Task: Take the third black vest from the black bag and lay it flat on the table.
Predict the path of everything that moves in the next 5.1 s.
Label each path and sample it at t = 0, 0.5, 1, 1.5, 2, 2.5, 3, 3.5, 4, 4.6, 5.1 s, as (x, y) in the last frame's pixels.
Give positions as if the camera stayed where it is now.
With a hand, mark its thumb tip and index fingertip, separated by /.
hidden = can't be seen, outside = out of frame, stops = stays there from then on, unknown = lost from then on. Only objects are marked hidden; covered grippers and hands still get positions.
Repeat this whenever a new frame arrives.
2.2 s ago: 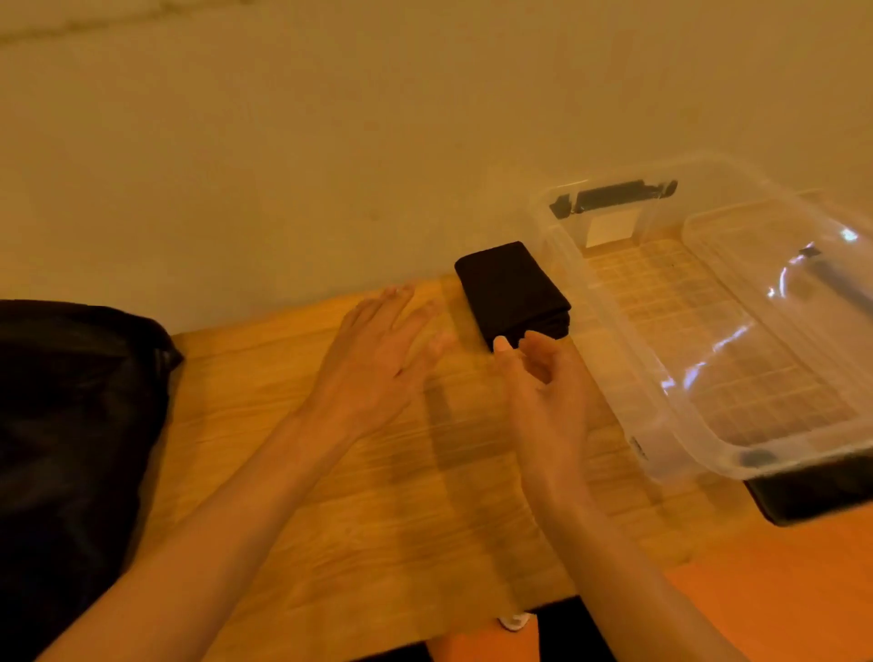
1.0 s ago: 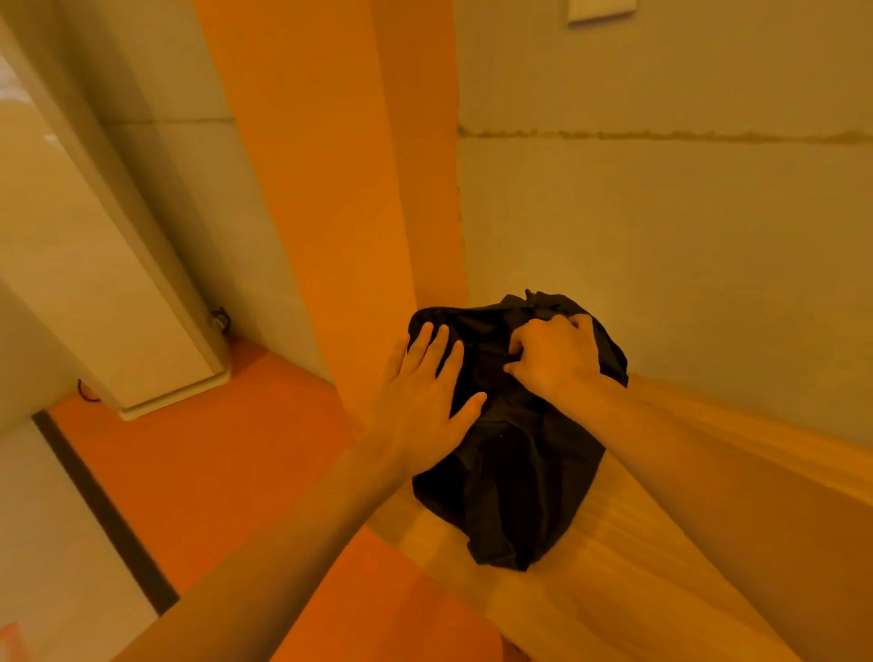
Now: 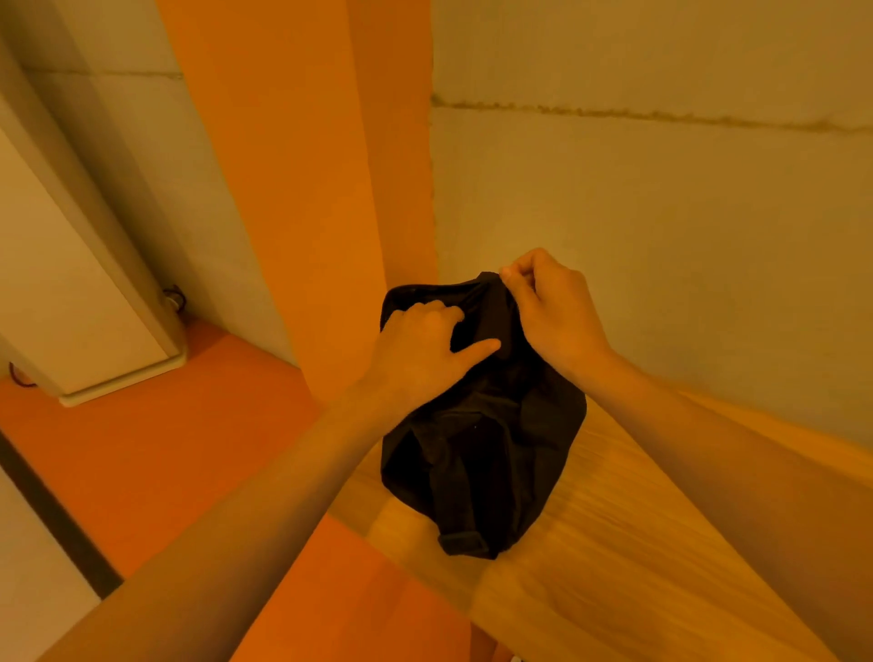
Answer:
black sleeveless V-neck vest: (477, 325) (507, 288) (669, 280) outside outside outside outside outside outside outside outside
left hand: (493, 333)/(456, 347) (515, 186)/(518, 219) (772, 71)/(774, 111) outside outside outside (724, 100)/(688, 144) outside outside outside unknown
right hand: (504, 264)/(507, 280) (599, 176)/(596, 201) (861, 114)/(844, 140) outside outside outside outside outside outside outside outside

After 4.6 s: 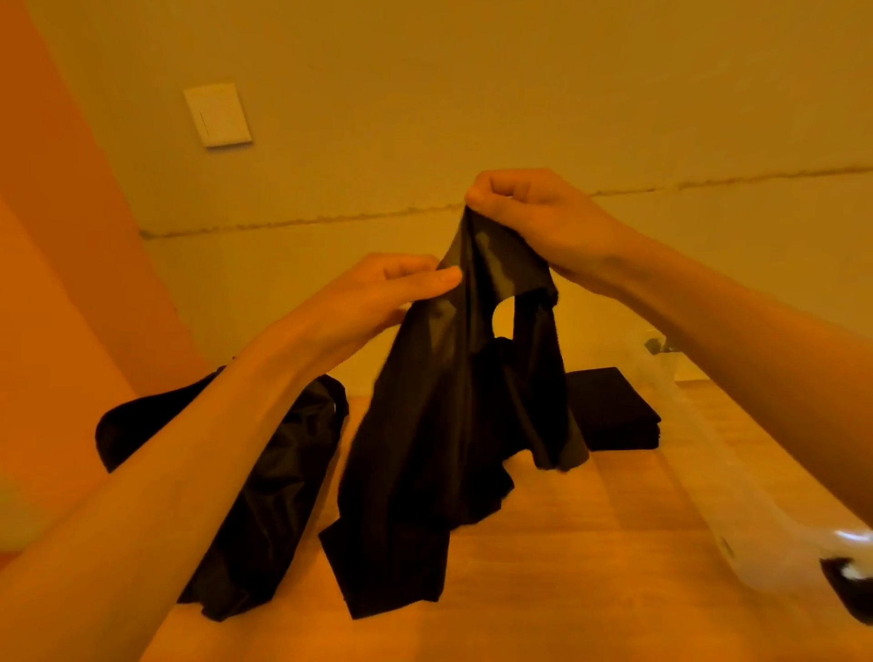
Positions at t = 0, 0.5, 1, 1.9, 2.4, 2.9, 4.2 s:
black sleeveless V-neck vest: (443, 416) (437, 399) (428, 403) (449, 442) (416, 428) (443, 421) (471, 296)
left hand: (471, 280)/(468, 299) (418, 211)/(442, 195) (391, 222)/(384, 240) (450, 332)/(436, 343) unknown
right hand: (465, 196)/(472, 228) (522, 293)/(516, 323) (464, 340)/(479, 361) (464, 347)/(476, 327) (582, 402)/(577, 413) (608, 266)/(590, 255) outside

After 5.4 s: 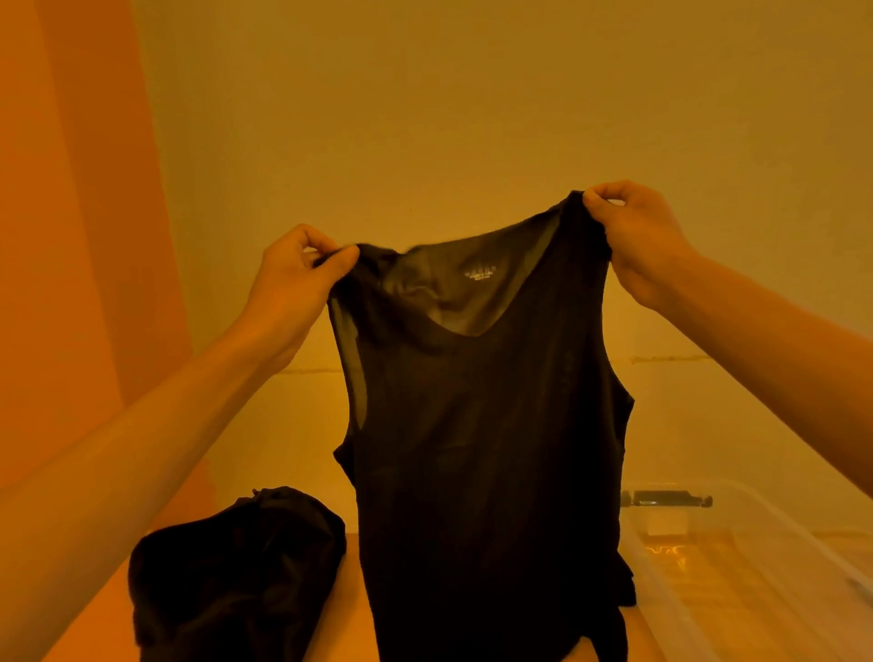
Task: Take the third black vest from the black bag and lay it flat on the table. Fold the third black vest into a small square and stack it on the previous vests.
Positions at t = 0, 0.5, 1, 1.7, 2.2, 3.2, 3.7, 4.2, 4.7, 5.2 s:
black sleeveless V-neck vest: (484, 457) (518, 464) (480, 434) (457, 414) (459, 489) outside outside outside outside outside
left hand: (352, 247)/(343, 256) (387, 316)/(376, 339) (354, 218)/(349, 210) (315, 100)/(307, 106) (325, 197)/(320, 203) (403, 487)/(391, 483) (432, 588)/(408, 552) (426, 618)/(407, 581) outside/(411, 634) outside
right hand: (586, 190)/(576, 194) (571, 207)/(559, 207) (585, 180)/(576, 179) (603, 103)/(602, 108) (560, 194)/(559, 199) (500, 481)/(503, 477) (484, 578)/(499, 548) (497, 602)/(511, 573) outside/(535, 623) outside

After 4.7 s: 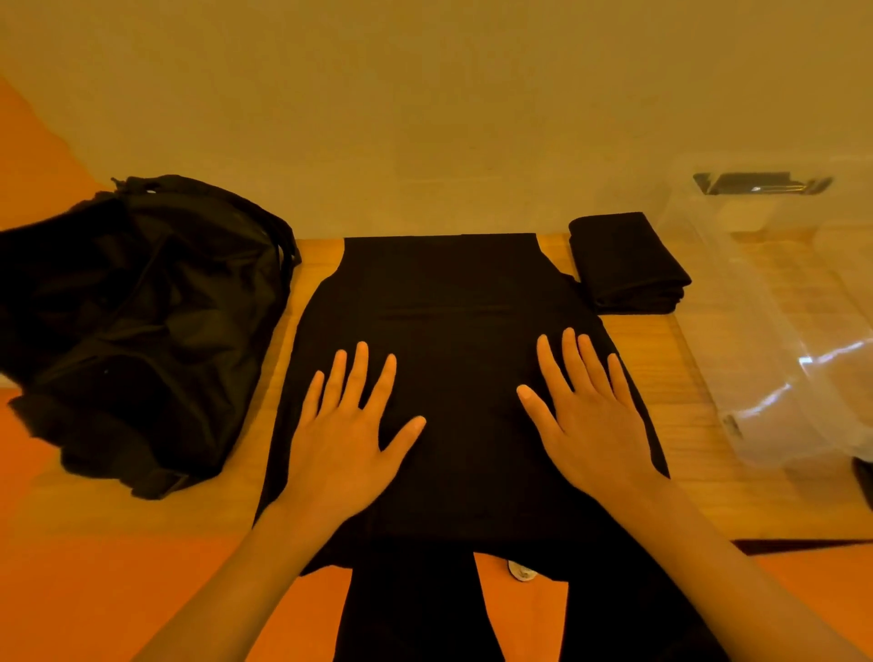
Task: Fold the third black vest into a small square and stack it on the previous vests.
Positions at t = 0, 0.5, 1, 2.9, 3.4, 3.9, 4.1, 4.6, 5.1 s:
black sleeveless V-neck vest: (453, 389) (456, 413) (461, 445) (463, 617) (456, 534) (450, 522) (446, 443) (446, 391) (442, 372)
left hand: (419, 413)/(390, 352) (277, 537)/(244, 557) (326, 585)/(311, 543) unknown
right hand: (527, 387)/(547, 336) (651, 510)/(684, 535) (636, 563)/(642, 593) outside outside/(781, 655) (761, 478)/(728, 495) (687, 371)/(670, 395) (630, 312)/(636, 347) (615, 278)/(626, 312)

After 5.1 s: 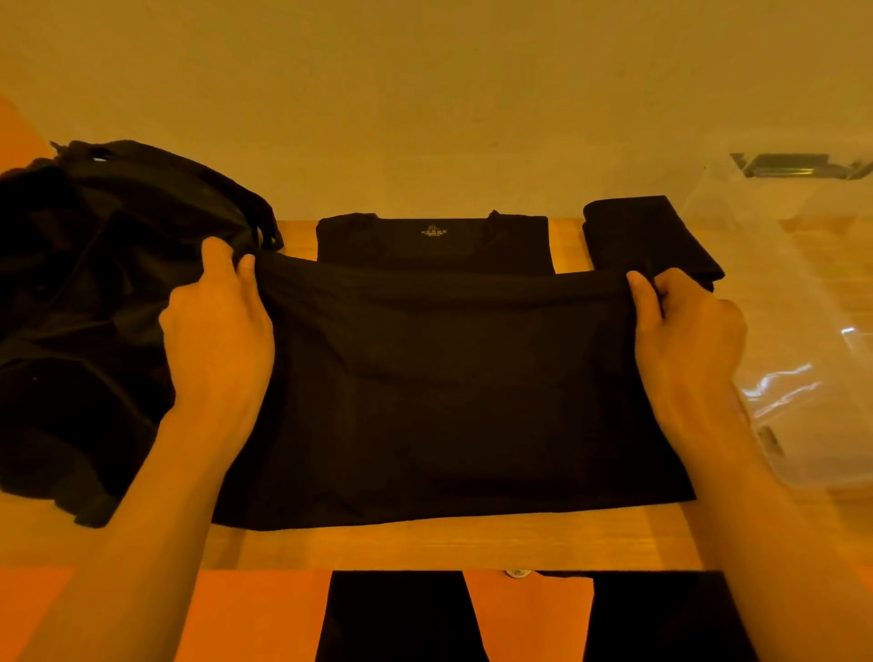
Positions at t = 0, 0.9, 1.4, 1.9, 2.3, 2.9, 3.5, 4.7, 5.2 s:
black sleeveless V-neck vest: (443, 375) (433, 371) (436, 370) (447, 418) (446, 427) (452, 414) (451, 412) (446, 402) (450, 426)
left hand: (242, 257)/(229, 269) (250, 263)/(231, 284) (402, 437)/(378, 374) (402, 581)/(369, 467) (356, 509)/(333, 420) (287, 338)/(305, 313) (283, 334)/(288, 327) (419, 415)/(391, 348) (361, 454)/(332, 394)
right hand: (641, 270)/(651, 309) (594, 263)/(614, 288) (534, 427)/(545, 362) (565, 498)/(583, 421) (581, 438)/(604, 367) (624, 325)/(628, 345) (615, 313)/(620, 315) (498, 379)/(512, 318) (556, 410)/(570, 339)

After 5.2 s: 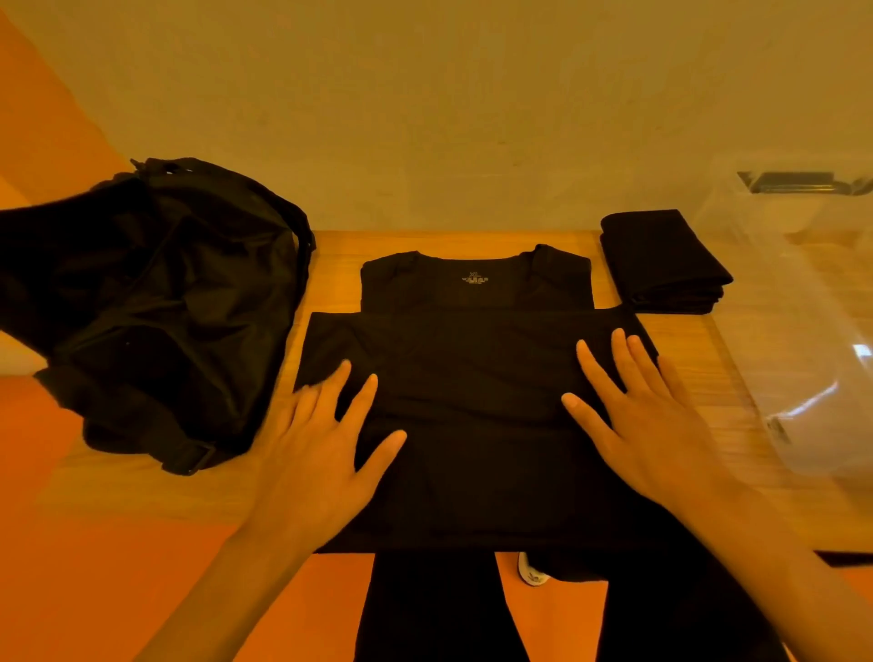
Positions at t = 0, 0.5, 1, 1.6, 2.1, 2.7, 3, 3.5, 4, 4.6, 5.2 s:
black sleeveless V-neck vest: (477, 407) (480, 409) (479, 418) (497, 419) (512, 421) (514, 420) (512, 420) (502, 409) (491, 405) (488, 404) (481, 395)
left hand: (399, 427)/(371, 379) (398, 428)/(370, 372) (588, 322)/(591, 295) (636, 326)/(620, 325) (672, 313)/(669, 287) (676, 330)/(670, 315) (665, 320)/(659, 298) (475, 345)/(458, 290) (430, 384)/(410, 325) (461, 484)/(436, 406) (420, 433)/(397, 374)
right hand: (574, 392)/(586, 334) (626, 403)/(642, 361) (685, 452)/(713, 453) (703, 487)/(717, 467) (707, 490)/(713, 464) (711, 488)/(714, 460) (687, 462)/(700, 436) (574, 367)/(578, 312) (549, 377)/(556, 320) (403, 343)/(393, 299) (363, 316)/(342, 287)

